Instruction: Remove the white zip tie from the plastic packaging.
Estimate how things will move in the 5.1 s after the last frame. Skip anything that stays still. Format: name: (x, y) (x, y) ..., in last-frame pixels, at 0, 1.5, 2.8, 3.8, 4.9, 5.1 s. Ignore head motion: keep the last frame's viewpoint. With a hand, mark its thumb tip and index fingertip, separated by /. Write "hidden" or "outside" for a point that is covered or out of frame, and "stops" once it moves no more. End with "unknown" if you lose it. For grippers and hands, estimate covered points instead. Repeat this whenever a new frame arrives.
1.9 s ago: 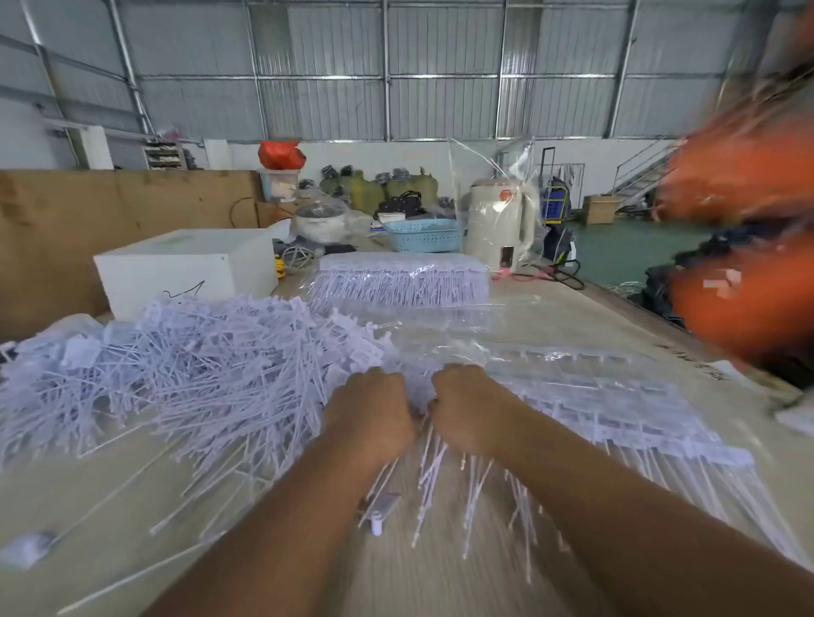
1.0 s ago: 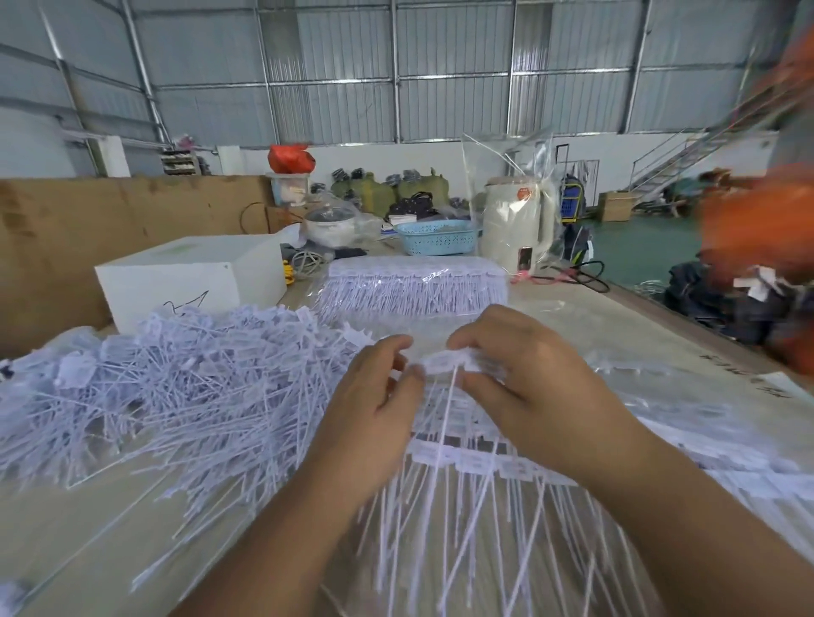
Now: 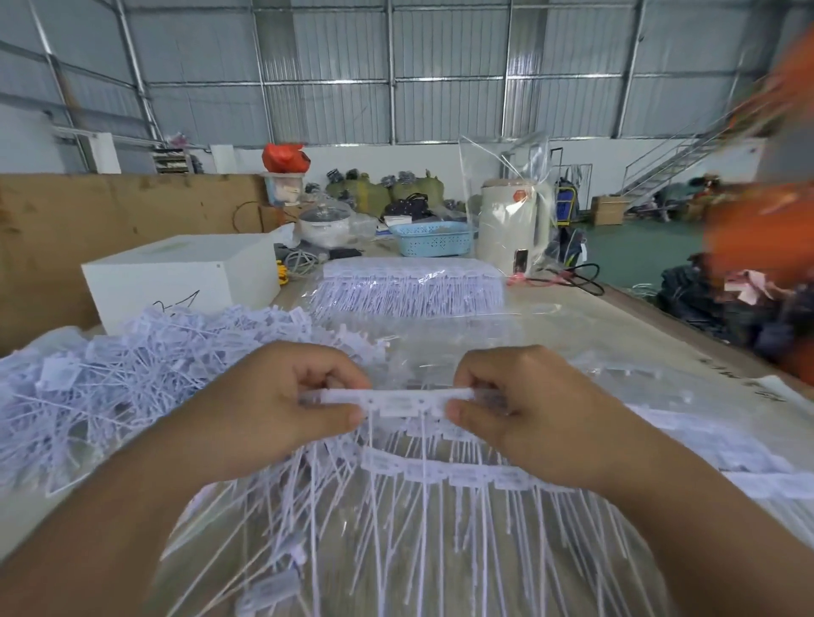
bunch of white tag zip ties: (404, 401) (385, 419) (382, 384) (389, 421) (388, 379) (384, 363)
left hand: (369, 413)/(381, 392) (397, 427)/(420, 420) (379, 382)/(412, 366) (414, 412)/(399, 420) (394, 364)/(414, 364) (368, 341)/(400, 345)
right hand: (445, 398)/(475, 410) (388, 432)/(418, 456) (397, 380)/(406, 407) (413, 435)/(439, 447) (414, 380)/(425, 410) (405, 362)/(403, 396)

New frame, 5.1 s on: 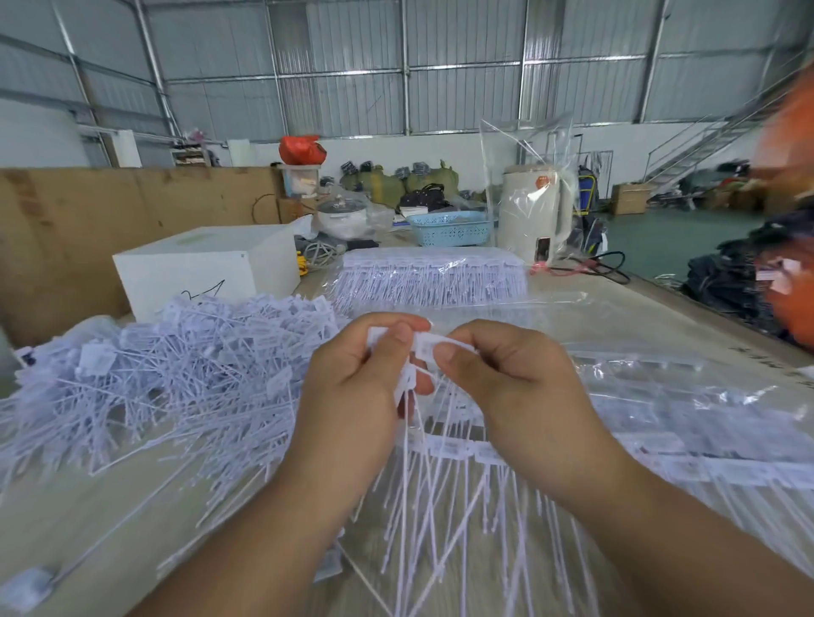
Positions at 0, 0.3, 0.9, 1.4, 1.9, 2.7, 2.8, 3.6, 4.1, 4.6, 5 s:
bunch of white tag zip ties: (417, 346) (406, 349) (395, 366) (401, 359) (376, 347) (352, 338) (352, 339) (244, 269) (384, 342) (413, 362) (262, 304)
left hand: (401, 323)/(435, 327) (391, 328)/(424, 329) (406, 334)/(435, 332) (425, 362)/(432, 340) (406, 351)/(409, 325) (394, 314)/(391, 278) (398, 315)/(395, 276) (294, 262)/(275, 235) (420, 339)/(419, 342) (462, 376)/(462, 349) (299, 281)/(305, 278)
right hand: (438, 345)/(437, 378) (425, 352)/(423, 378) (437, 361)/(430, 326) (433, 357)/(438, 333) (472, 315)/(482, 305) (464, 324)/(470, 293) (468, 320)/(475, 289) (473, 302)/(486, 274) (439, 393)/(425, 340) (421, 380)/(410, 294) (436, 385)/(447, 358)

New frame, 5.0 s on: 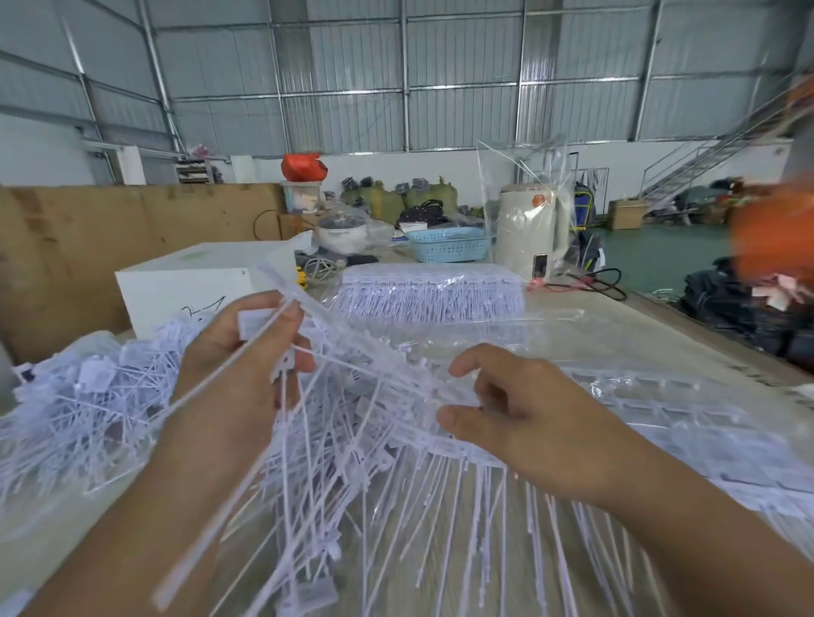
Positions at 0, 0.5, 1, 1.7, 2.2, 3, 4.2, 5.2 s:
bunch of white tag zip ties: (262, 326) (311, 340) (228, 320) (329, 357) (312, 370) (354, 386) (361, 361) (378, 384)
strip of white tag zip ties: hidden (452, 427) (448, 367) (441, 351) (432, 346) (439, 375) (502, 305) (436, 376)
left hand: (299, 304)/(305, 301) (346, 339)/(352, 333) (261, 332)/(269, 309) (375, 365)/(375, 356) (358, 367)/(366, 356) (405, 414)/(418, 375) (425, 351)/(394, 369) (412, 387)/(446, 369)
right hand: (433, 406)/(443, 378) (425, 400)/(424, 399) (438, 360)/(414, 358) (461, 333)/(439, 356) (465, 370)/(474, 343) (422, 385)/(435, 373) (484, 312)/(496, 348) (412, 389)/(411, 287)

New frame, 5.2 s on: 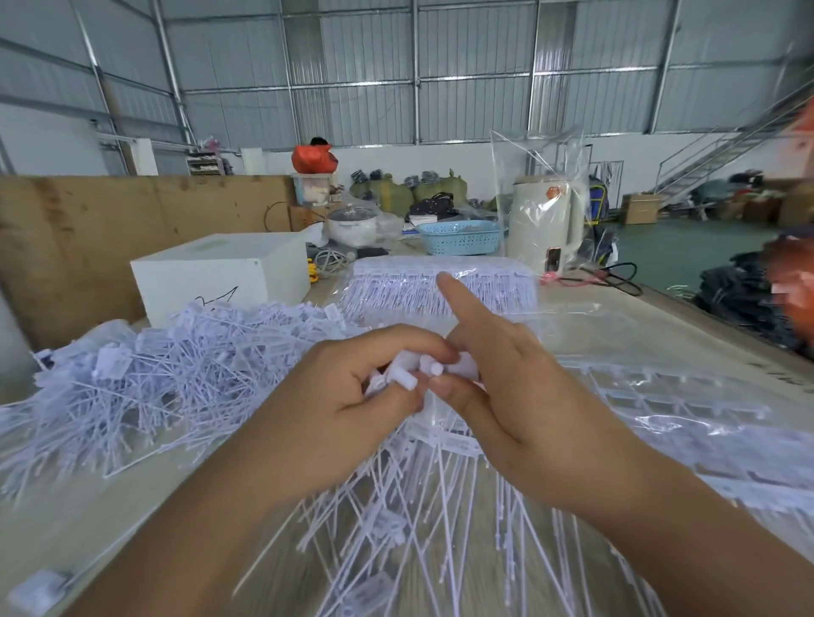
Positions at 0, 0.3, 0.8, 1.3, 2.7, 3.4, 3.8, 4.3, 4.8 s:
bunch of white tag zip ties: (397, 373) (387, 381) (407, 408) (404, 398) (402, 386) (277, 318) (366, 355) (386, 382) (396, 367)
strip of white tag zip ties: (455, 366) (462, 368) (467, 401) (474, 386) (454, 354) (526, 304) (447, 345) (456, 361) (474, 336)
left hand: (432, 377)/(467, 359) (433, 399)/(446, 375) (452, 435)/(477, 404) (447, 415)/(442, 410) (449, 383)/(415, 399) (352, 320)/(313, 342) (418, 336)/(407, 336) (430, 383)/(426, 381) (461, 342)/(440, 366)
right hand: (431, 379)/(431, 275) (443, 374)/(438, 361) (438, 411)/(463, 424) (449, 397)/(471, 411) (461, 350)/(461, 363) (515, 306)/(523, 346) (446, 344)/(437, 326) (436, 375)/(429, 336) (478, 330)/(493, 362)

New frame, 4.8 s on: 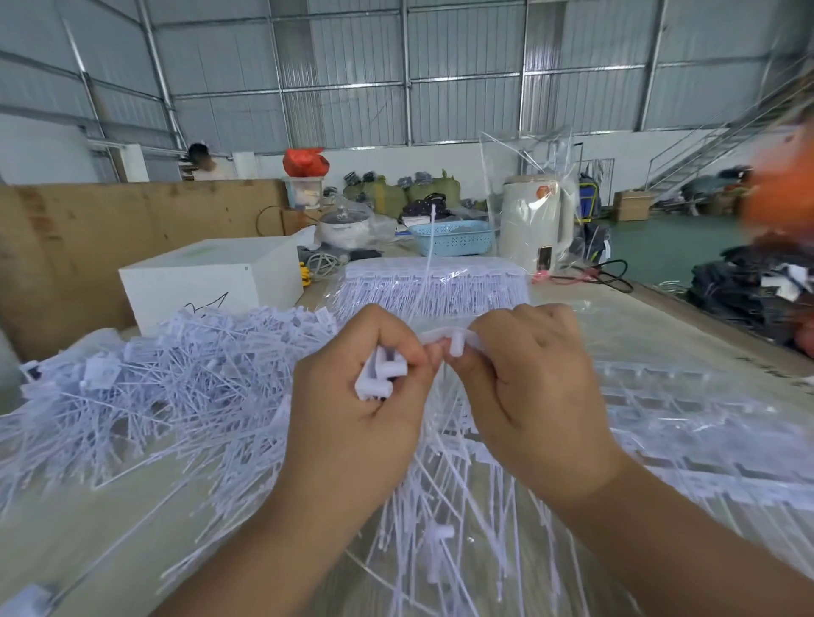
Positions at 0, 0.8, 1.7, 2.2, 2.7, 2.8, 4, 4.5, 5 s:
bunch of white tag zip ties: (379, 373) (336, 357) (380, 386) (371, 378) (369, 358) (375, 358) (388, 382) (368, 361) (370, 363)
strip of white tag zip ties: (458, 340) (479, 322) (435, 370) (428, 369) (438, 351) (444, 350) (438, 378) (443, 346) (452, 344)
left hand: (445, 346)/(423, 370) (407, 327)/(380, 352) (417, 376)/(432, 363) (403, 368)/(404, 354) (414, 341)/(415, 345) (419, 339)/(422, 344) (421, 383)/(423, 362) (415, 344)/(408, 337) (427, 336)/(410, 331)
right hand: (463, 333)/(478, 365) (475, 314)/(483, 350) (415, 385)/(408, 281) (423, 365)/(455, 387) (428, 344)/(461, 362) (433, 337)/(461, 357) (409, 395)/(414, 313) (437, 343)/(462, 360) (439, 342)/(439, 287)

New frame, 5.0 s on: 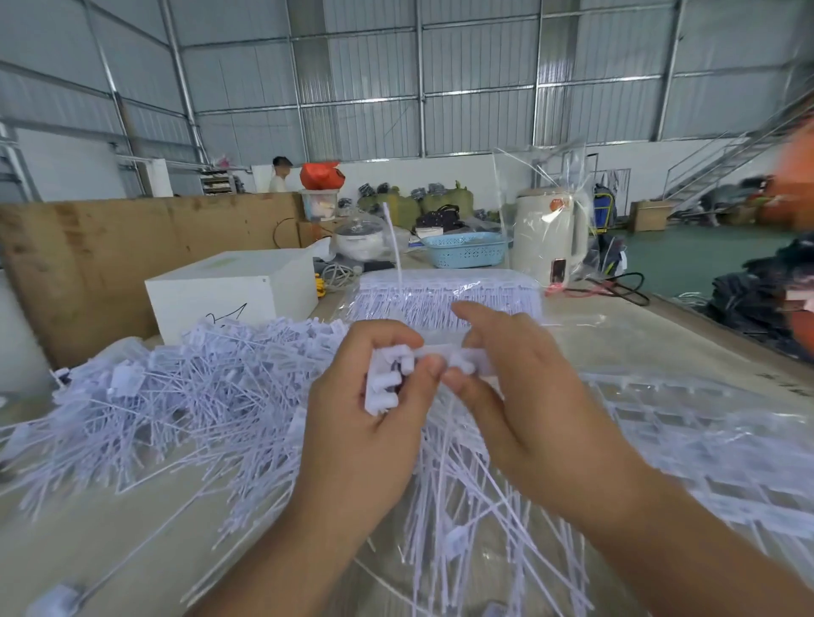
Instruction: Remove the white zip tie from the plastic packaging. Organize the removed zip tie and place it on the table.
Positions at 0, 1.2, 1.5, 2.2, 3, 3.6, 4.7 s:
bunch of white tag zip ties: (385, 378) (391, 384) (387, 378) (399, 387) (213, 321) (283, 336) (367, 386)
strip of white tag zip ties: (466, 360) (460, 377) (464, 361) (476, 346) hidden hidden hidden
left hand: (440, 352)/(425, 347) (451, 381)/(434, 360) (449, 352)/(429, 358) (448, 389)/(441, 354) (252, 321)/(212, 321) (328, 320)/(307, 317) (399, 391)/(392, 372)
right hand: (453, 358)/(453, 303) (450, 382)/(479, 393) (463, 356)/(483, 379) (454, 354)/(467, 296) (401, 461)/(414, 383) (399, 441)/(443, 363) (360, 473)/(377, 392)

